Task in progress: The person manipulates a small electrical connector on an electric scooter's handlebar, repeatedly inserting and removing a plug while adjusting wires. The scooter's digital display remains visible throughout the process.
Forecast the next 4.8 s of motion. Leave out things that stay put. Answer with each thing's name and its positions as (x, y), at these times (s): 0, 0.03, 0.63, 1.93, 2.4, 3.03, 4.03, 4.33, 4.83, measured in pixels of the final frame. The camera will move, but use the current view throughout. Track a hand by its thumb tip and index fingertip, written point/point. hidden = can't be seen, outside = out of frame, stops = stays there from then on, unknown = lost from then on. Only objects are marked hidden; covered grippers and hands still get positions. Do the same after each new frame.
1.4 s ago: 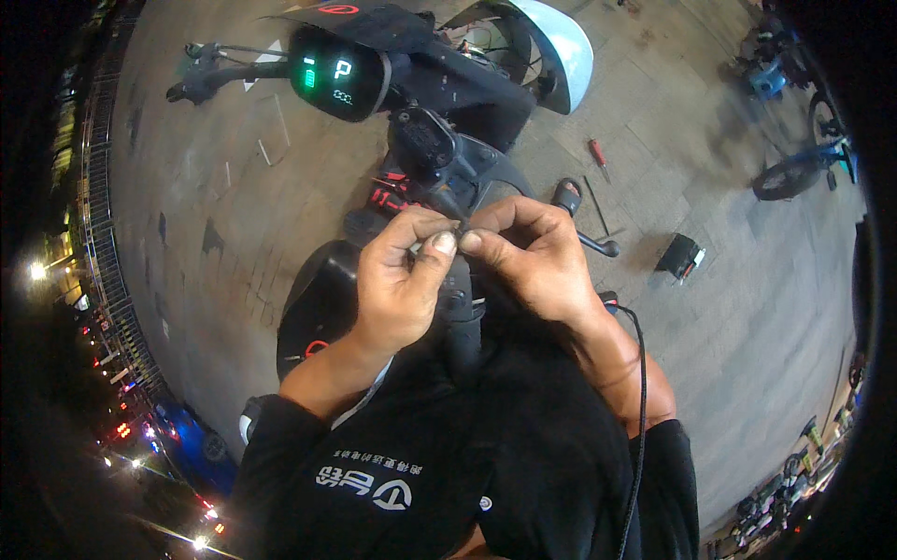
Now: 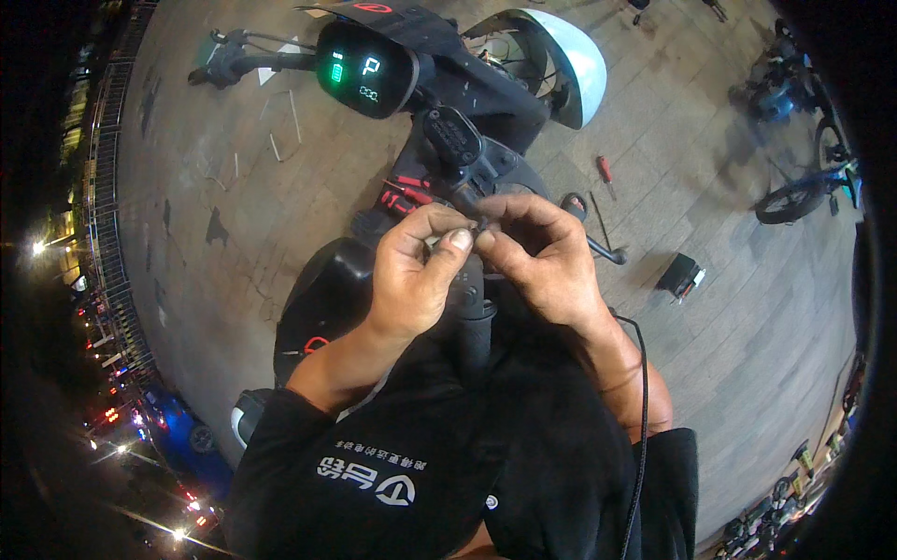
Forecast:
small white wire connector: (469, 232) (470, 234) (468, 230) (435, 221) (429, 220) (464, 214) (468, 214) (461, 218) (464, 226)
left hand: (466, 233)/(472, 231) (464, 234)/(471, 232) (461, 229)/(466, 226) (424, 221)/(447, 198) (439, 230)/(434, 192) (458, 223)/(467, 186) (450, 221)/(460, 200) (449, 224)/(457, 202) (452, 226)/(464, 206)

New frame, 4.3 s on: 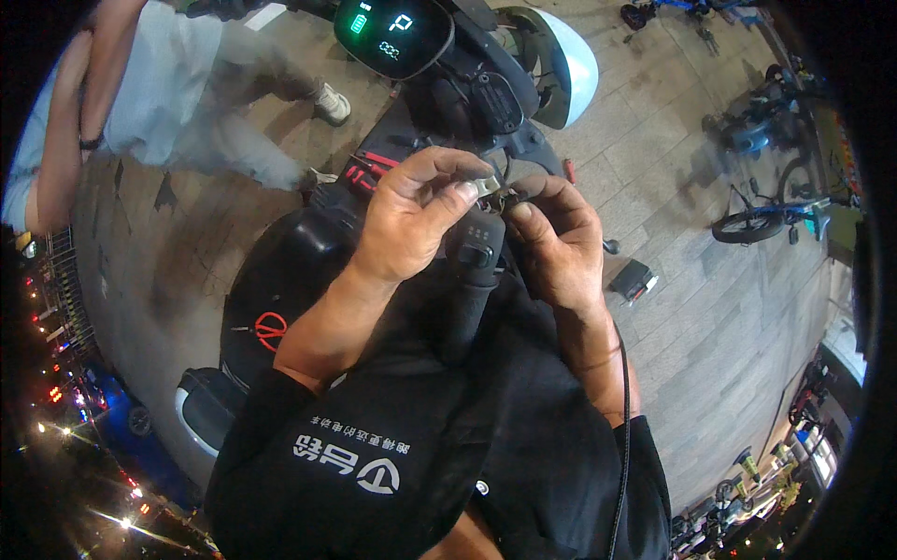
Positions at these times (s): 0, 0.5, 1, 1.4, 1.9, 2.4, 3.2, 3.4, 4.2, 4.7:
small white wire connector: (486, 185) (486, 193) (484, 197) (483, 198) (483, 195) (486, 205) (490, 217) (510, 211) (516, 195) (505, 201)
small black plug with cable: (510, 199) (509, 202) (505, 208) (502, 210) (504, 208) (506, 210) (504, 216) (521, 213) (530, 198) (522, 205)
left hand: (472, 189)/(485, 169) (473, 192)/(488, 174) (473, 199)/(489, 178) (467, 201)/(484, 174) (467, 196)/(487, 175) (475, 199)/(491, 190) (475, 210)/(484, 200) (487, 209)/(502, 202) (499, 191)/(510, 185) (486, 191)/(499, 183)
right hand: (517, 207)/(513, 191) (513, 212)/(510, 193) (506, 216)/(504, 194) (505, 219)/(503, 198) (506, 215)/(504, 195) (512, 216)/(506, 195) (508, 225)/(505, 208) (518, 226)/(520, 210) (529, 207)/(532, 193) (525, 215)/(525, 195)

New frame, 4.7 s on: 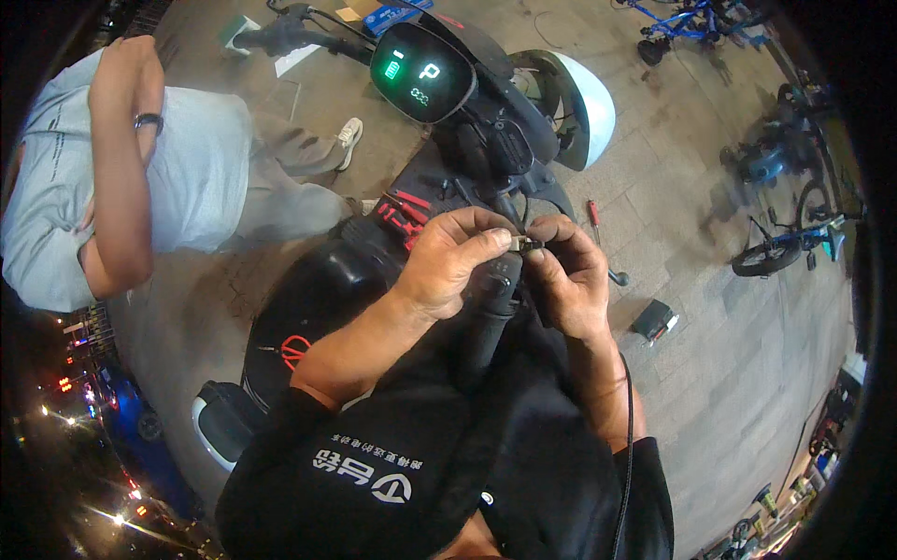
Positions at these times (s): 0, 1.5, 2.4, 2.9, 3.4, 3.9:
small white wire connector: (514, 242) (513, 236) (510, 247) (514, 258) stops
left hand: (499, 233)/(510, 226) (501, 231)/(512, 223) (494, 241)/(504, 231) (497, 251)/(505, 244) (497, 259)/(505, 253) (499, 257)/(508, 253)
right hand: (531, 254)/(531, 237) (533, 241)/(532, 230) (525, 268)/(526, 251) (520, 280)/(525, 268) (520, 287)/(520, 278) (522, 282)/(524, 268)

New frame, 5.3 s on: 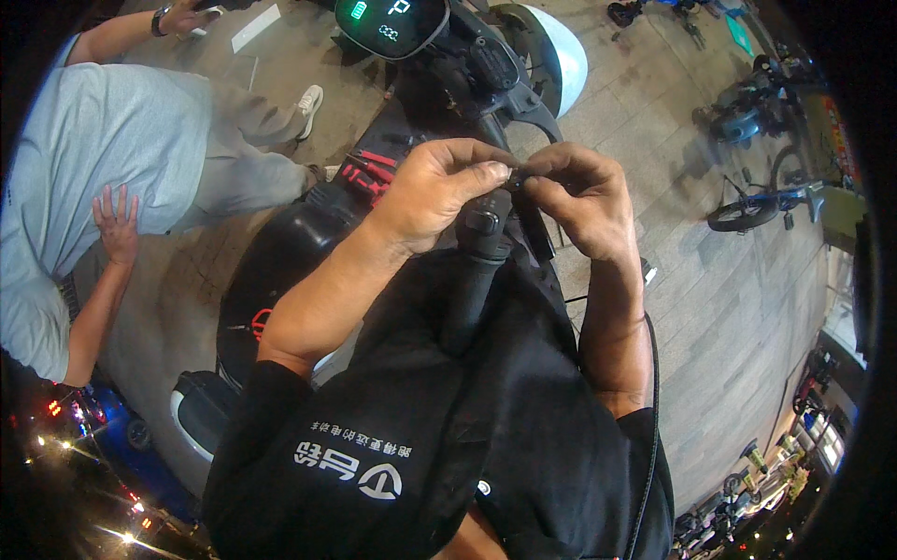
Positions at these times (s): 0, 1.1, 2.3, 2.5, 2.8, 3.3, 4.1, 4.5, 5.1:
small black plug with cable: (519, 176) (517, 166) (516, 172) (516, 173) (519, 175) (538, 175) (506, 169) (505, 168) (508, 176)
left hand: (496, 169)/(511, 162) (495, 158)/(508, 155) (493, 172)/(508, 159) (489, 162)/(506, 156) (484, 157)/(503, 153) (480, 153)/(500, 150) (482, 155)/(492, 152) (484, 161)/(496, 151) (483, 161)/(490, 157)
right hand: (531, 185)/(526, 173) (534, 175)/(526, 159) (535, 178)/(534, 165) (534, 183)/(532, 168) (537, 185)/(533, 165) (553, 177)/(537, 155) (519, 167)/(517, 159) (514, 168)/(512, 160) (519, 176)/(516, 166)

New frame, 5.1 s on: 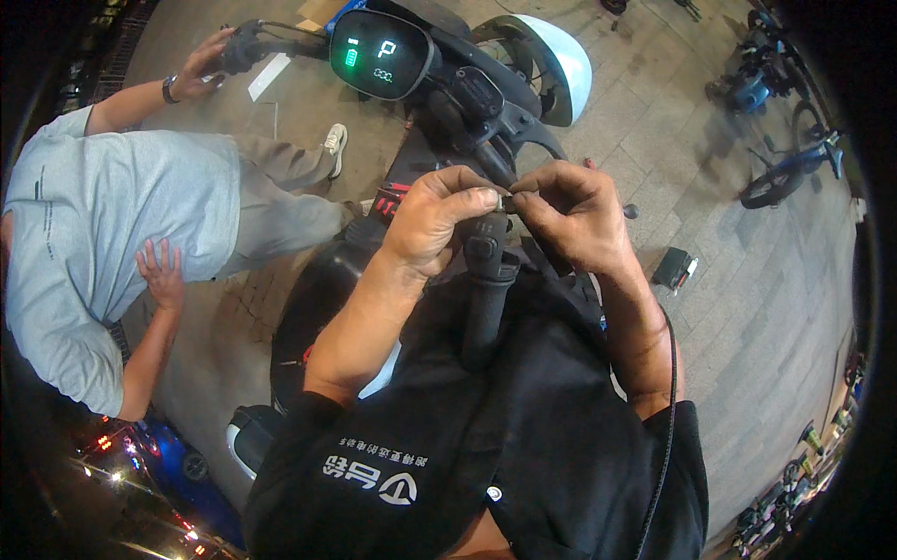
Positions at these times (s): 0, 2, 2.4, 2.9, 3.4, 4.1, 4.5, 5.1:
black throttle grip with switch housing: (486, 284) (485, 281) (487, 281) (483, 275) (482, 284) (487, 287) (451, 284) (401, 266)
small white wire connector: (502, 203) (501, 195) (503, 195) (499, 191) (499, 202) (505, 199) (502, 186) (489, 177)
small black plug with cable: (512, 203) (510, 197) (511, 197) (509, 193) (507, 204) (516, 201) (515, 186) (504, 175)
left hand: (484, 193)/(491, 188) (484, 187)/(493, 184) (487, 188)/(495, 185) (487, 185)/(496, 180) (483, 194)/(486, 188) (522, 252)/(501, 189) (497, 213)/(503, 177) (471, 177)/(487, 159)
right hand: (521, 202)/(518, 191) (520, 197)/(518, 182) (521, 199)/(523, 189) (521, 191)/(517, 189) (519, 201)/(519, 196) (525, 197)/(527, 193) (524, 184)/(524, 189) (506, 178)/(503, 161)

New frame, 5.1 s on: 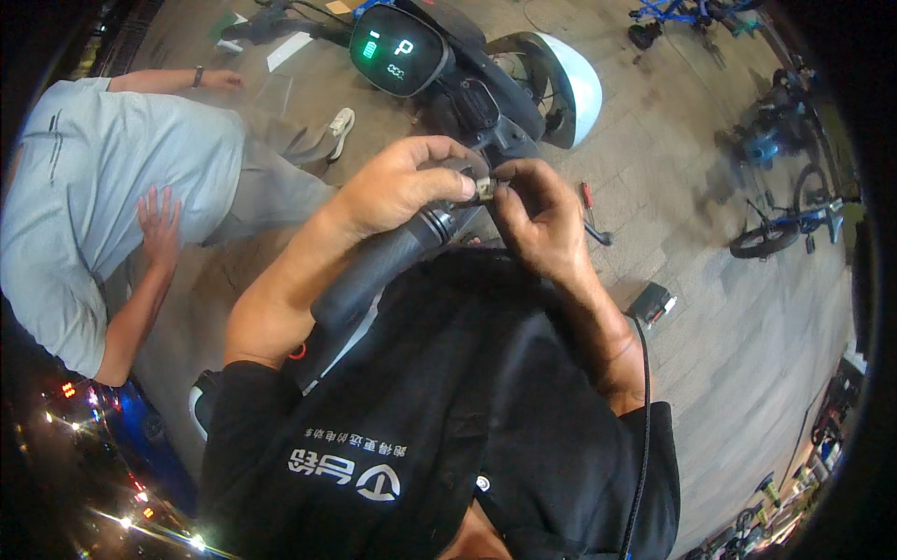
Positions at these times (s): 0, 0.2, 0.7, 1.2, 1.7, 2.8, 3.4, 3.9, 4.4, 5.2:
black throttle grip with switch housing: (390, 255) (394, 274) (436, 325) (396, 276) (397, 284) (414, 256) (437, 280) (449, 290) (438, 294) (441, 290)
small white wire connector: (484, 188) (484, 208) (513, 259) (478, 214) (471, 202) (462, 219) (484, 229) (502, 244) (495, 256) (489, 256)
small black plug with cable: (498, 188) (498, 205) (524, 252) (490, 211) (482, 198) (479, 219) (491, 230) (510, 243) (503, 255) (499, 255)
left hand: (466, 185)/(484, 171) (472, 207)/(488, 189) (502, 261)/(517, 239) (463, 207)/(487, 188) (418, 242)/(445, 180) (430, 260)/(411, 232) (485, 255)/(498, 224) (493, 262)/(495, 236) (485, 270)/(494, 239) (462, 326)/(422, 269)
right hand: (499, 191)/(499, 175) (500, 213)/(503, 193) (525, 266)/(524, 247) (492, 228)/(493, 207) (482, 211)/(484, 195) (476, 229)/(472, 216) (499, 242)/(493, 223) (517, 259)/(510, 239) (520, 262)/(505, 244) (514, 267)/(500, 247)

